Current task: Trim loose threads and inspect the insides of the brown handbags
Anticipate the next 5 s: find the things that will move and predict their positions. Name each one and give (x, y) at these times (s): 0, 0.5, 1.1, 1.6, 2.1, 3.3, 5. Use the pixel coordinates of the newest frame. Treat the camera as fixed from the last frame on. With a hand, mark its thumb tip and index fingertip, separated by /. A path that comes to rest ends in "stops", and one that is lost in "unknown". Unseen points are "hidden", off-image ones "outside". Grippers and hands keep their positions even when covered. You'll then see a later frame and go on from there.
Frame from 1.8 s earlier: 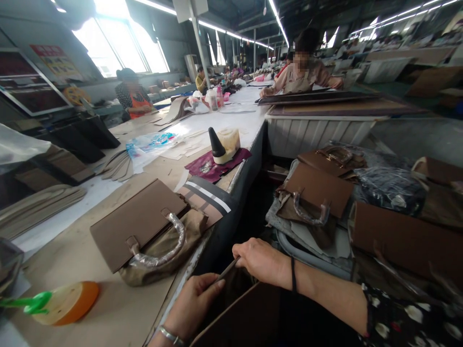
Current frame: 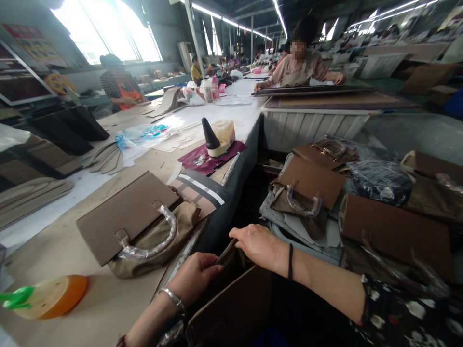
brown handbag with olive lining: (228, 292) (229, 289) (233, 289) (235, 291) (241, 281) (225, 288) (246, 264)
left hand: (224, 271)/(220, 282) (224, 270)/(220, 283) (227, 273)/(229, 268) (223, 258)/(235, 251) (218, 259)/(229, 254) unknown
right hand: (233, 247)/(228, 243) (233, 245)/(229, 246) (235, 247)/(234, 250) (250, 281)/(244, 239) (246, 240)/(247, 238) (220, 249)/(220, 249) (260, 278)/(271, 270)

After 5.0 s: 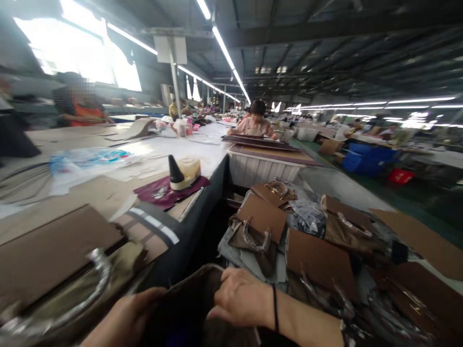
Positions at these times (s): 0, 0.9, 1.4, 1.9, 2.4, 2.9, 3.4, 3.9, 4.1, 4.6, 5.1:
brown handbag with olive lining: (192, 313) outside (181, 338) (182, 331) (184, 323) (179, 334) (176, 339) (174, 346) outside (182, 342) (184, 340)
left hand: (161, 314)/(174, 305) (148, 308)/(162, 302) (152, 302)/(162, 303) (162, 296)/(176, 288) (169, 288)/(175, 295) (171, 290)/(176, 298) (172, 292)/(179, 295) (172, 297)/(177, 299) (170, 297)/(176, 297) (165, 297)/(172, 296) (163, 296)/(172, 295)
right hand: (205, 328)/(218, 316) (196, 287)/(190, 293) (198, 283)/(192, 291) (200, 285)/(195, 292) (195, 282)/(196, 290) (188, 287)/(190, 290) (181, 291)/(184, 295) (174, 294)/(183, 300) (175, 293)/(180, 297) (197, 287)/(189, 277) (199, 285)/(200, 292)

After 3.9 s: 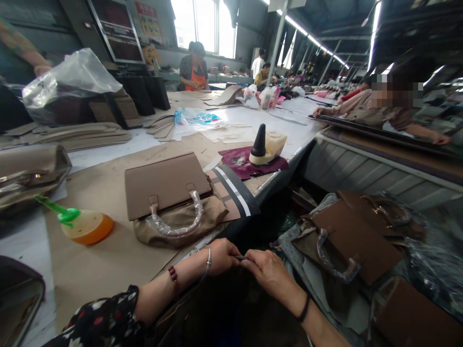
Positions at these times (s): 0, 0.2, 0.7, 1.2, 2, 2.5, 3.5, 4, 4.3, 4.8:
brown handbag with olive lining: (233, 308) (234, 311) (238, 309) (239, 308) (242, 306) (237, 270) (230, 331) (228, 320) (230, 314) (234, 317)
left hand: (239, 266)/(240, 269) (236, 264)/(239, 267) (232, 261)/(235, 263) (229, 258)/(234, 261) (231, 260)/(234, 263) (230, 263)/(235, 259) (225, 265)/(229, 264) (226, 265)/(230, 266) (226, 262)/(230, 264) (235, 265)/(235, 266)
right hand: (239, 264)/(244, 273) (240, 263)/(242, 269) (258, 271)/(251, 255) (261, 270)/(259, 276) (262, 272)/(253, 255) (257, 265)/(248, 267) (250, 271)/(247, 271) (244, 268)/(240, 268) (243, 264)/(242, 268) (235, 264)/(240, 264)

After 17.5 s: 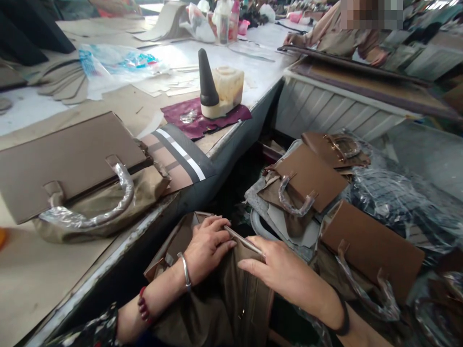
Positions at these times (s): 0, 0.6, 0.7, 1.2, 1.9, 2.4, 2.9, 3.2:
brown handbag with olive lining: (217, 289) (216, 262) (215, 260) (215, 253) stops
left hand: (229, 245)/(226, 252) (222, 231)/(220, 240) (221, 229)/(220, 238) (218, 225)/(218, 234) (210, 225)/(205, 235) (212, 221)/(209, 232) stops
right hand: (240, 265)/(241, 256) (237, 241)/(243, 246) (235, 239)/(241, 245) (232, 234)/(241, 242) (238, 234)/(242, 247) stops

